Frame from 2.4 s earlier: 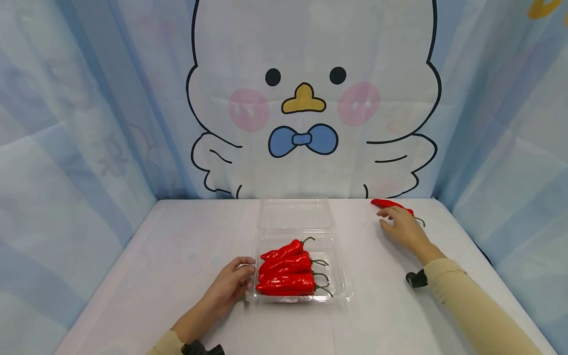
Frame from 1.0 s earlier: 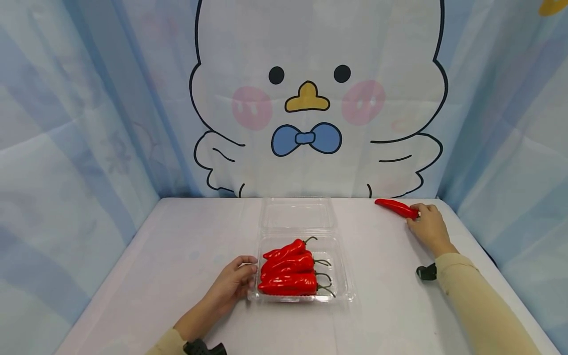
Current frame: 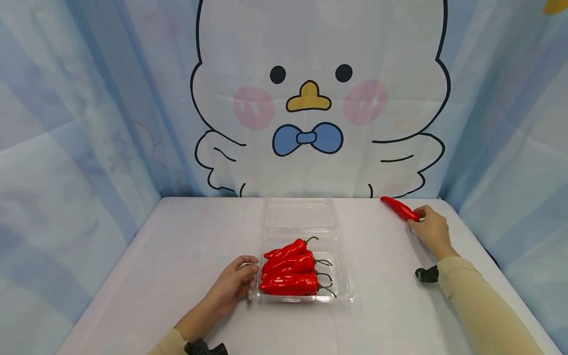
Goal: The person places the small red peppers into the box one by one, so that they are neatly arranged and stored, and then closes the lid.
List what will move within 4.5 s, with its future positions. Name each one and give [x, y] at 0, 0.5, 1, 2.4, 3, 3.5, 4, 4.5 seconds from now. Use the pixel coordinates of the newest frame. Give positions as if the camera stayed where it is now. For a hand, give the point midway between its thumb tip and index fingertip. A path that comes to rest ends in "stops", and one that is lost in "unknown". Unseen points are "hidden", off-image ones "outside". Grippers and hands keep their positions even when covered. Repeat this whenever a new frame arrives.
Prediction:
slender red chili pepper: [400, 208] [389, 205] [371, 202] [321, 218] [310, 229] [312, 232] [297, 238] [287, 241]
right hand: [412, 217] [401, 213] [385, 209] [339, 218] [326, 227] [327, 231] [313, 235] [302, 237]

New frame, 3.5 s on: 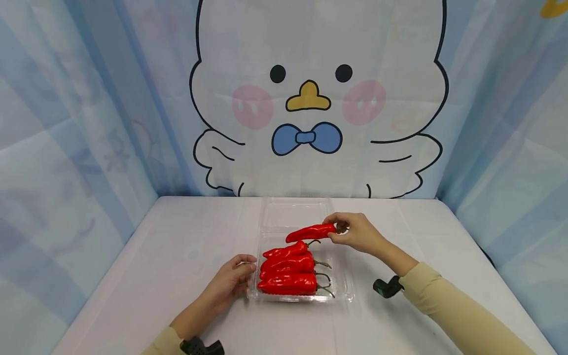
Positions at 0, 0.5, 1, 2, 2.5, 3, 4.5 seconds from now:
slender red chili pepper: [311, 232] [296, 237] [285, 240] [285, 243] [286, 243] [286, 243] [289, 231]
left hand: [257, 260] [258, 261] [257, 261] [257, 261] [257, 261] [257, 258] [261, 220]
right hand: [327, 231] [312, 235] [301, 237] [303, 239] [300, 248] [301, 244] [336, 222]

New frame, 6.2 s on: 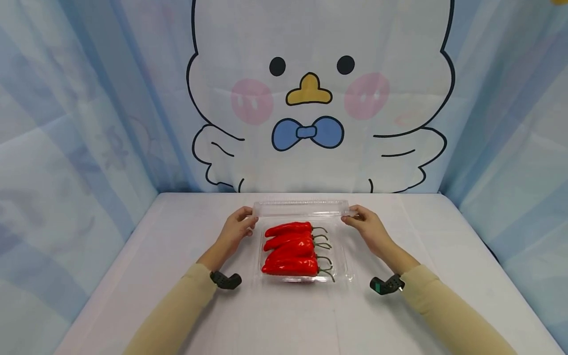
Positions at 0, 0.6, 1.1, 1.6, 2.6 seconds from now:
left hand: [259, 216] [259, 221] [259, 237] [260, 274] unknown
right hand: [344, 216] [347, 225] [348, 245] [349, 275] unknown

